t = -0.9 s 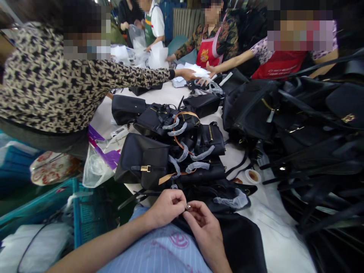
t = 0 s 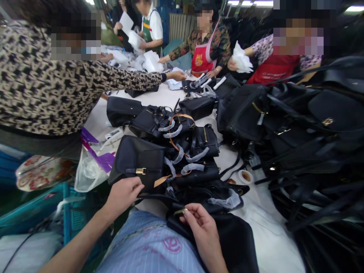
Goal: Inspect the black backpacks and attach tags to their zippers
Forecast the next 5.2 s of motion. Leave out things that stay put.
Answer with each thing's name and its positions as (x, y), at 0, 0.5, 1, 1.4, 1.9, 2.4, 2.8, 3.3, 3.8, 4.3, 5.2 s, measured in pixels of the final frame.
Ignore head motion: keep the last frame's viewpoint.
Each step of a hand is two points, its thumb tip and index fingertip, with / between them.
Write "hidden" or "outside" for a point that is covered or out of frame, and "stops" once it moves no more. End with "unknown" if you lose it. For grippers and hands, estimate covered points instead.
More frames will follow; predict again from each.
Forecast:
black backpack with gold buckle: (225, 241) (222, 242) (209, 236) (223, 248) (207, 198) (191, 188) (193, 189) (192, 193) (194, 197) (193, 197) (207, 203)
left hand: (139, 185)/(141, 186) (175, 211)/(185, 208) (180, 197)/(182, 197) (180, 187)/(185, 190) (195, 177)/(200, 179) (187, 169)/(192, 176) (191, 170)/(199, 177) (192, 172)/(198, 178) (193, 175)/(197, 182) (193, 178)/(198, 185) (221, 179)/(234, 195)
right hand: (185, 209)/(184, 210) (189, 225)/(181, 221) (210, 249)/(201, 230) (249, 236)/(242, 232) (236, 159)/(232, 163) (220, 178)/(214, 179) (209, 180)/(204, 188) (207, 188)/(206, 197) (213, 202)/(205, 190) (232, 194)/(226, 200) (205, 202)/(231, 179)

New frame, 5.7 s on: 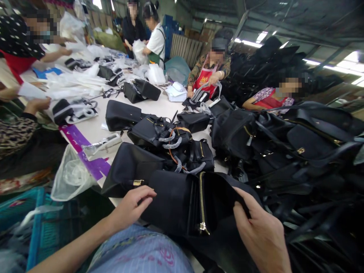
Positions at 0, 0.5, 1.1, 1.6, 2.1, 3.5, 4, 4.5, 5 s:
black backpack with gold buckle: (208, 216) (204, 208) (199, 197) (223, 218) (224, 219) (224, 212) (227, 213) (226, 213) (225, 210)
left hand: (153, 198)/(158, 199) (139, 179)/(144, 178) (149, 201)/(144, 207) (214, 194)/(216, 201) (210, 212)/(216, 214) (208, 206)/(212, 214) (206, 211)/(206, 215) (211, 216)/(203, 217) (205, 235)/(202, 238)

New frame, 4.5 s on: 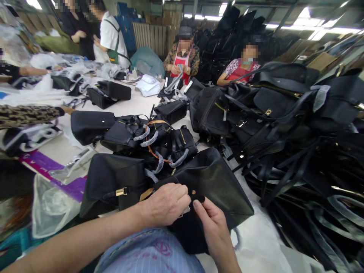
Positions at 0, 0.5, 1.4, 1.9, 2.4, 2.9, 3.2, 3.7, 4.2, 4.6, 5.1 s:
black backpack with gold buckle: (204, 197) (204, 194) (210, 197) (258, 163) (221, 169) (180, 189) (180, 189) (179, 186) (178, 188) (177, 193) (182, 191)
small translucent white tag: hidden hidden hidden hidden hidden hidden hidden hidden hidden (258, 263) (199, 229)
left hand: (189, 205)/(183, 208) (187, 226)/(185, 230) (136, 211)/(153, 198) (232, 181)/(218, 174) unknown
right hand: (194, 202)/(187, 202) (191, 194)/(193, 208) (224, 184)/(224, 184) unknown

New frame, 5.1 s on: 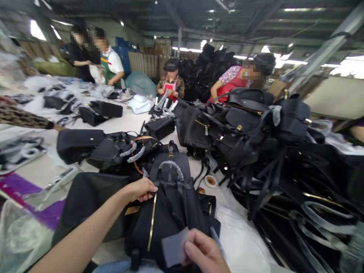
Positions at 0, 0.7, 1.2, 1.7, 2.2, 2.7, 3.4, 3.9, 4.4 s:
black backpack with gold buckle: (168, 209) (169, 200) (173, 193) (173, 201) (175, 200) (168, 203) stops
small translucent white tag: (175, 247) (151, 206) (165, 187) (162, 212) (155, 227) (148, 216) (144, 222) stops
left hand: (162, 190)/(153, 193) (154, 195)/(152, 197) (159, 179)/(163, 183) (155, 209)/(159, 216) (152, 210)/(151, 220) (145, 207)/(145, 214) (142, 206)/(142, 216) (146, 208)/(142, 212) (146, 209)/(142, 213)
right hand: (187, 244)/(187, 255) (154, 193)/(154, 200) (165, 177)/(167, 177) (162, 206)/(167, 201) (158, 207)/(162, 207) (149, 207)/(153, 204) (146, 208)/(149, 204) stops

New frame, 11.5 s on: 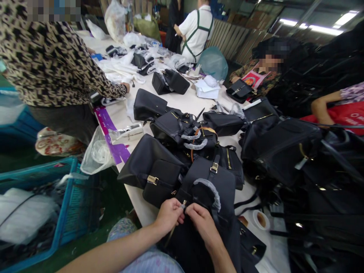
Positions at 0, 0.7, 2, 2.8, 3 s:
small translucent white tag: (181, 210) (182, 211) (180, 207) (194, 210) (193, 209)
left hand: (183, 210)/(183, 210) (185, 207)/(184, 210) (185, 201)/(184, 211) (178, 209)/(184, 203) (180, 205)/(182, 209)
right hand: (187, 209)/(188, 218) (186, 206)/(187, 218) (184, 207)/(183, 207) (188, 210)/(186, 210) (188, 210)/(186, 211)

